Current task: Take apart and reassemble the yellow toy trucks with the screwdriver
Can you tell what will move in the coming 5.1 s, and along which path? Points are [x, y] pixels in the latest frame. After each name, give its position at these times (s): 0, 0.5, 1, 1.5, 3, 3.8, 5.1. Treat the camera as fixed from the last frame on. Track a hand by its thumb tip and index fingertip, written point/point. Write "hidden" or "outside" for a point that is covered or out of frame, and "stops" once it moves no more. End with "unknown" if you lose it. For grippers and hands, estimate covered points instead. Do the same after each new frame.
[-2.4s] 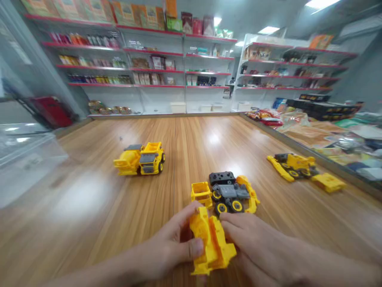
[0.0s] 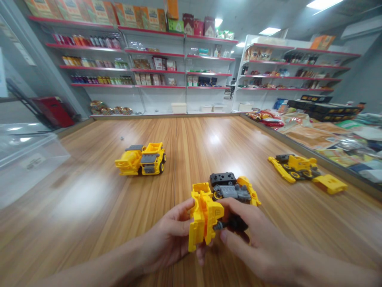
black screwdriver: [236, 223] [247, 189] [243, 188] [243, 233] [247, 260] [251, 221] [245, 195]
yellow toy excavator body piece: [214, 216] [211, 215] [212, 220] [221, 234] [226, 233] [233, 220] [239, 231]
flat yellow toy base plate: [196, 226] [194, 225] [195, 229] [202, 235] [209, 242] [220, 219] [214, 236]
yellow toy cab piece: [201, 190] [201, 190] [201, 190] [201, 190] [201, 190] [201, 190] [204, 199]
left hand: [201, 228]/[214, 211] [199, 229]/[210, 214] [197, 232]/[210, 215] [208, 241]/[219, 220] [213, 245]/[213, 216] [192, 207]/[195, 196] [223, 251]/[222, 200]
right hand: [226, 234]/[216, 220] [240, 186]/[239, 192] [237, 183]/[241, 189] [219, 261]/[212, 233] [237, 245]/[217, 241] [226, 225]/[232, 226] [237, 198]/[221, 183]

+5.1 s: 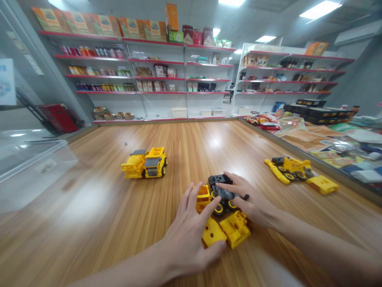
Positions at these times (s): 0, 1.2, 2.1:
yellow toy excavator body piece: [236, 228] [250, 185] [254, 184]
flat yellow toy base plate: [213, 233] [238, 186] [240, 185]
grey toy chassis with wheels: [224, 197] [243, 173] [248, 170]
black toy chassis plate: [218, 180] [235, 159] [239, 157]
yellow toy cab piece: [204, 198] [227, 165] [228, 164]
left hand: [222, 246]/[220, 199] [251, 191]/[240, 169] [251, 186]/[240, 165]
right hand: [235, 198]/[220, 185] [239, 166]/[236, 162] [268, 166]/[264, 160]

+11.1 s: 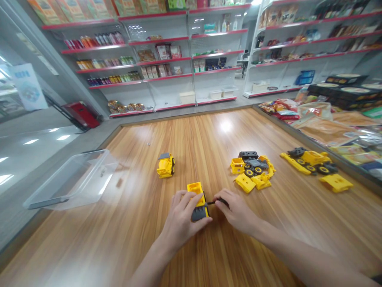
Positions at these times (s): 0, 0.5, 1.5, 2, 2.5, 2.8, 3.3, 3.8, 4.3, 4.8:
black screwdriver: [218, 201] [222, 198] [223, 202] [221, 203] [220, 204] [220, 202] [221, 203] [221, 203] [226, 205] hidden
left hand: [207, 217]/[203, 197] [205, 224]/[200, 204] [187, 197]/[194, 194] [188, 194]/[195, 192] [191, 196]/[193, 189] [188, 195]/[193, 190] [187, 193]/[194, 190] [186, 192]/[195, 191] [189, 196]/[196, 189] [190, 198]/[195, 189]

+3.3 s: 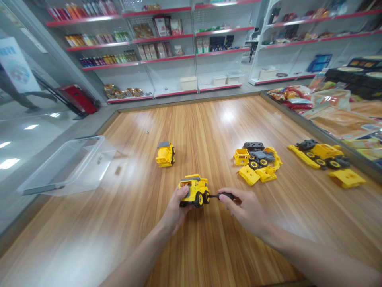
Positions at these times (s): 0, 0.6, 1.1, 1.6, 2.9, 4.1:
yellow toy dump truck: [194, 191] [193, 190] [196, 192] [197, 194] [199, 197] [199, 198]
black screwdriver: [224, 195] [224, 196] [229, 198] hidden [220, 202] [220, 203]
left hand: [188, 185]/[196, 181] [187, 184]/[196, 182] [190, 188]/[197, 181] [191, 190]/[196, 181] [196, 200]/[195, 181] [197, 200]/[196, 182]

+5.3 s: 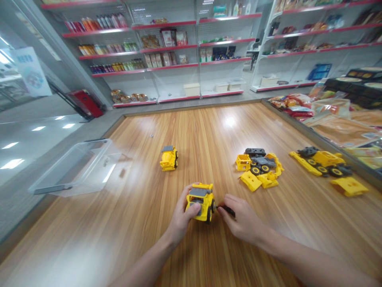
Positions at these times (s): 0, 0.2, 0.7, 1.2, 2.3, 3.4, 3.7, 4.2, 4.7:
yellow toy dump truck: [201, 202] [201, 202] [202, 202] [202, 204] [202, 205] [193, 195] [196, 198] [201, 202] [205, 205]
black screwdriver: [226, 209] [226, 209] [226, 210] [227, 210] [225, 211] [227, 206] [229, 212] [228, 216] [229, 221]
left hand: [198, 203]/[197, 185] [198, 203]/[198, 185] [199, 204]/[199, 186] [200, 205]/[200, 187] [199, 207]/[200, 188] [187, 193]/[194, 186] [194, 197]/[194, 184] [204, 207]/[199, 186] [211, 215]/[201, 187]
right hand: [221, 209]/[223, 215] [221, 209]/[223, 216] [221, 211]/[222, 218] [221, 209]/[223, 218] [219, 216]/[220, 212] [224, 207]/[223, 207] [221, 213]/[218, 213] [220, 217]/[218, 219] [222, 219]/[225, 230]

